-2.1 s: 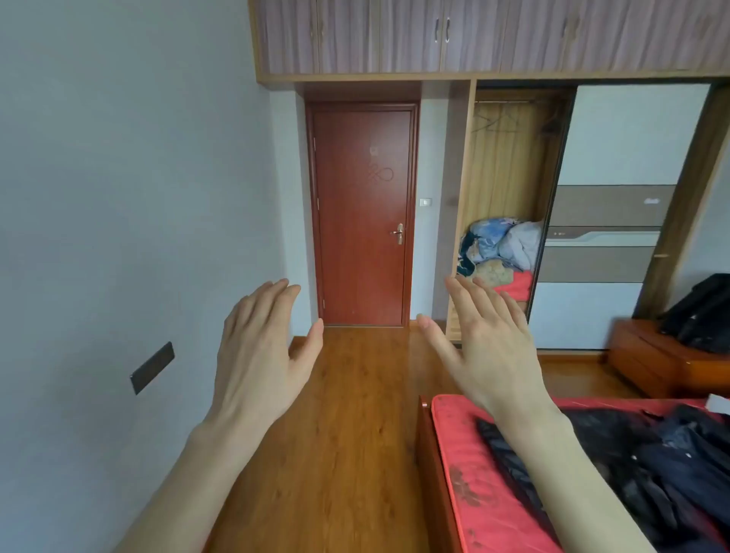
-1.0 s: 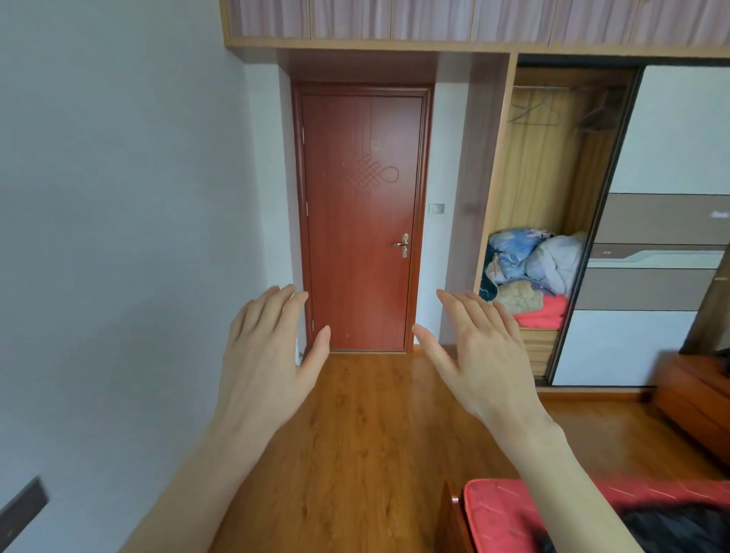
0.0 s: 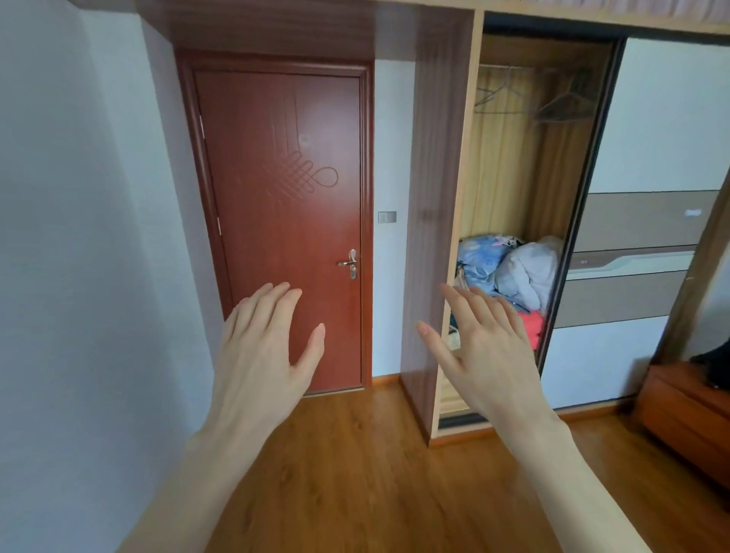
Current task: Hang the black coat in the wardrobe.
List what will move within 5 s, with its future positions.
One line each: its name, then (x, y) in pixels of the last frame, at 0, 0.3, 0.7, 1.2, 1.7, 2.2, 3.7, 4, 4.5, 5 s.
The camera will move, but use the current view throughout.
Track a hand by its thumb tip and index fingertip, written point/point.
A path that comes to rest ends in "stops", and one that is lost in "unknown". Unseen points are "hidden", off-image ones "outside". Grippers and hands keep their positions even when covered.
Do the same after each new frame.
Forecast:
left hand: (318, 326)/(299, 296) (356, 285)/(340, 264) (385, 260)/(375, 245) (426, 234)/(422, 224) (496, 243)/(495, 233) (577, 240)/(580, 232) outside outside outside outside
right hand: (425, 323)/(449, 293) (431, 287)/(451, 267) (435, 262)/(454, 249) (459, 238)/(480, 229) (524, 248)/(550, 243) (613, 249)/(644, 250) outside outside outside outside

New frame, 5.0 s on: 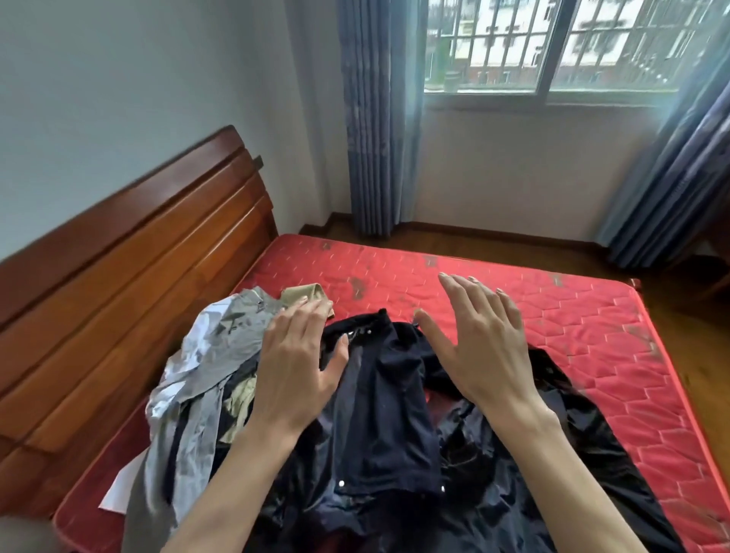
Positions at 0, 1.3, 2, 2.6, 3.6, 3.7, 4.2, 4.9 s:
black coat: (371, 422) (371, 422) (371, 422) (370, 402) (364, 427) (361, 425) (354, 416) (339, 413)
left hand: (342, 336)/(328, 304) (323, 327)/(318, 316) (320, 348)/(316, 338) (319, 339)/(316, 344) (302, 334)/(302, 342) (298, 326)/(297, 334) (268, 294)/(270, 303) (277, 276)/(283, 274)
right hand: (422, 313)/(446, 275) (368, 318)/(383, 307) (368, 337)/(380, 324) (370, 325)/(374, 326) (402, 333)/(400, 333) (409, 325)/(412, 326) (421, 315)/(425, 309) (348, 322)/(355, 331)

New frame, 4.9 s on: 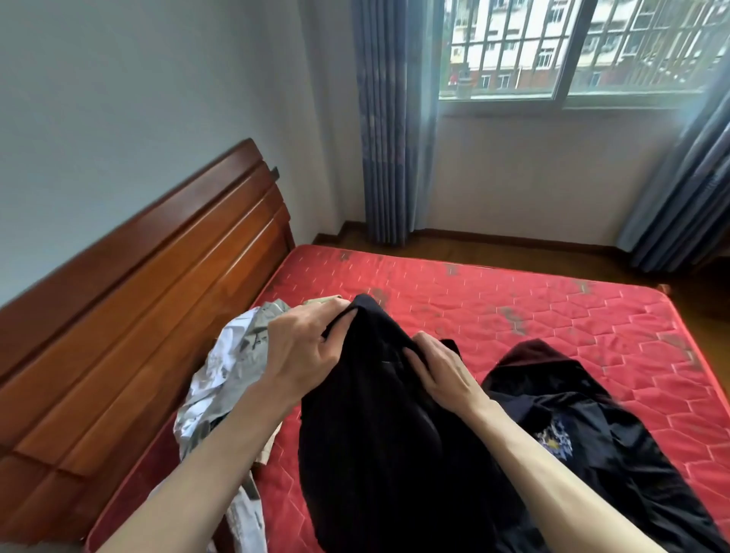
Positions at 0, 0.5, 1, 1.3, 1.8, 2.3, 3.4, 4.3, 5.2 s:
black coat: (388, 439) (361, 415) (356, 387) (355, 386) (395, 406) (481, 429) hidden hidden hidden
left hand: (345, 306)/(348, 304) (300, 259)/(302, 257) (281, 256)/(285, 255) (263, 256)/(269, 254) (311, 305)/(296, 296) (383, 281)/(389, 289) unknown
right hand: (408, 348)/(415, 357) (404, 342)/(419, 354) (430, 316)/(429, 313) (434, 311)/(439, 325) (470, 299)/(489, 302) (620, 311)/(614, 347) unknown

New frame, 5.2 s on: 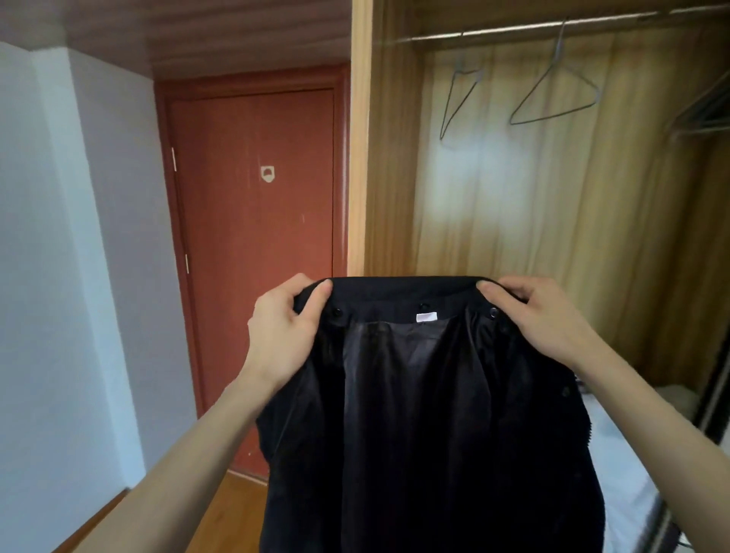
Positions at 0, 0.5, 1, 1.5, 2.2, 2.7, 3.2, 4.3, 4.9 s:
black coat: (428, 428) (514, 340) (503, 269) (445, 246) (427, 212) (429, 210) (431, 207) (431, 249) (442, 297)
blue wire hanger: (459, 97) (459, 97) (459, 97) (459, 97) (458, 96) (452, 94) (445, 87) (492, 198) (584, 231)
left hand: (325, 282)/(320, 306) (427, 211)/(413, 239) (464, 159)/(446, 182) (452, 141)/(445, 160) (440, 143)/(433, 159) (441, 144)/(433, 159) (441, 144)/(434, 160) (448, 165)/(440, 180) (450, 181)/(441, 197)
right hand: (480, 284)/(504, 316) (557, 223)/(576, 254) (563, 205)/(571, 227) (500, 187)/(501, 195) (472, 78)/(472, 70) (479, 90)/(477, 93) (470, 75)/(469, 76) (486, 164)/(483, 172) (577, 192)/(581, 206)

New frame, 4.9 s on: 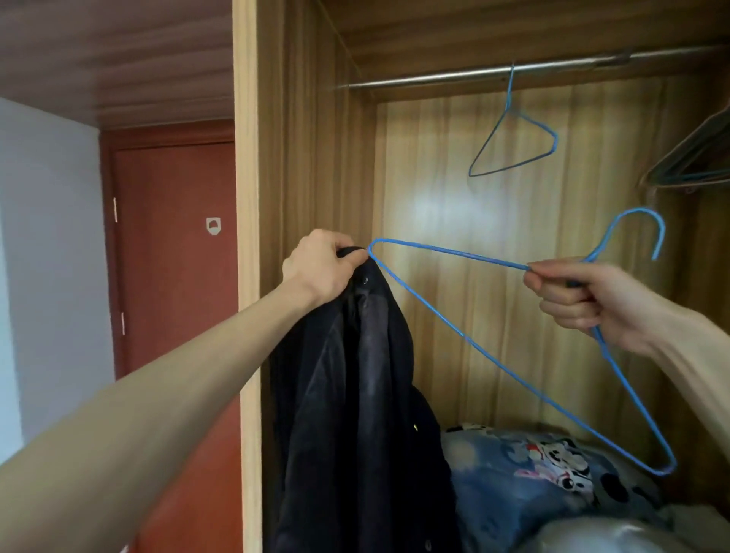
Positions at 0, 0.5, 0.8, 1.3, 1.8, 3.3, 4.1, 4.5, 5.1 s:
black coat: (354, 416) (318, 496) (294, 530) (288, 544) outside (231, 542) outside outside outside
blue wire hanger: (547, 325) (475, 412) (438, 438) (456, 445) (396, 478) (373, 405) (337, 425) (314, 440) (354, 410)
left hand: (365, 248)/(354, 270) (356, 274)/(347, 288) (332, 288)/(314, 299) (301, 291)/(266, 306) (332, 315)/(291, 332) (274, 353)/(277, 344) (261, 392)/(226, 411) (241, 397)/(206, 398) (275, 385)/(248, 395)
right hand: (532, 269)/(539, 288) (419, 338)/(413, 361) (389, 356)/(381, 375) (399, 387)/(398, 411) (349, 390)/(341, 415) (301, 535)/(314, 485) (449, 391)/(451, 405) (438, 354)/(468, 356) (408, 343)/(410, 365)

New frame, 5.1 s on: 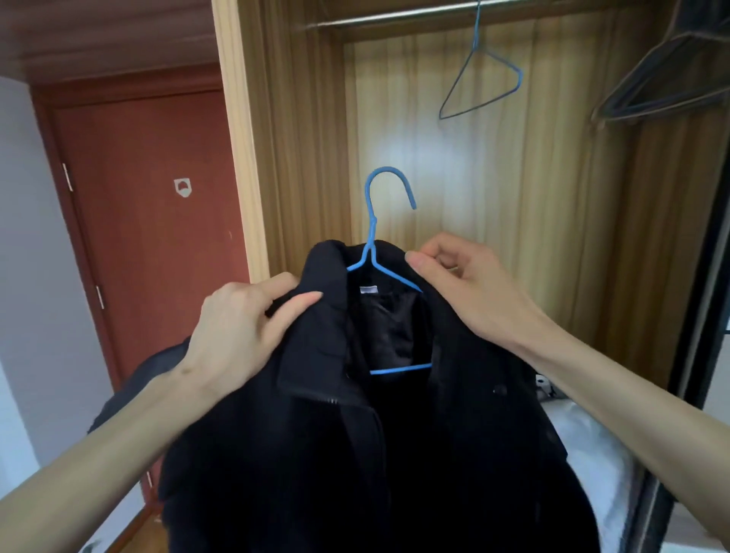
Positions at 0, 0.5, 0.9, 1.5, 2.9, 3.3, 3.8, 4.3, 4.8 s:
black coat: (365, 428) (371, 439) (385, 423) (424, 450) (453, 441) (431, 391) (403, 240) (361, 188) (359, 163)
blue wire hanger: (376, 308) (375, 318) (407, 296) (407, 336) (448, 329) (431, 256) (439, 104) (383, 71) (382, 58)
left hand: (312, 295)/(286, 310) (314, 298)/(297, 310) (316, 298)/(287, 301) (398, 304)/(386, 311) (437, 288)/(418, 319) (419, 214)/(417, 237) (431, 39)/(420, 75) (371, 13)/(358, 32) (363, 14)/(362, 16)
right hand: (413, 253)/(414, 273) (418, 318)/(436, 306) (438, 277)/(456, 290) (442, 314)/(468, 319) (470, 293)/(489, 312) (506, 261)/(502, 240) (492, 156)/(492, 125) (422, 134)/(432, 102) (404, 108)/(415, 88)

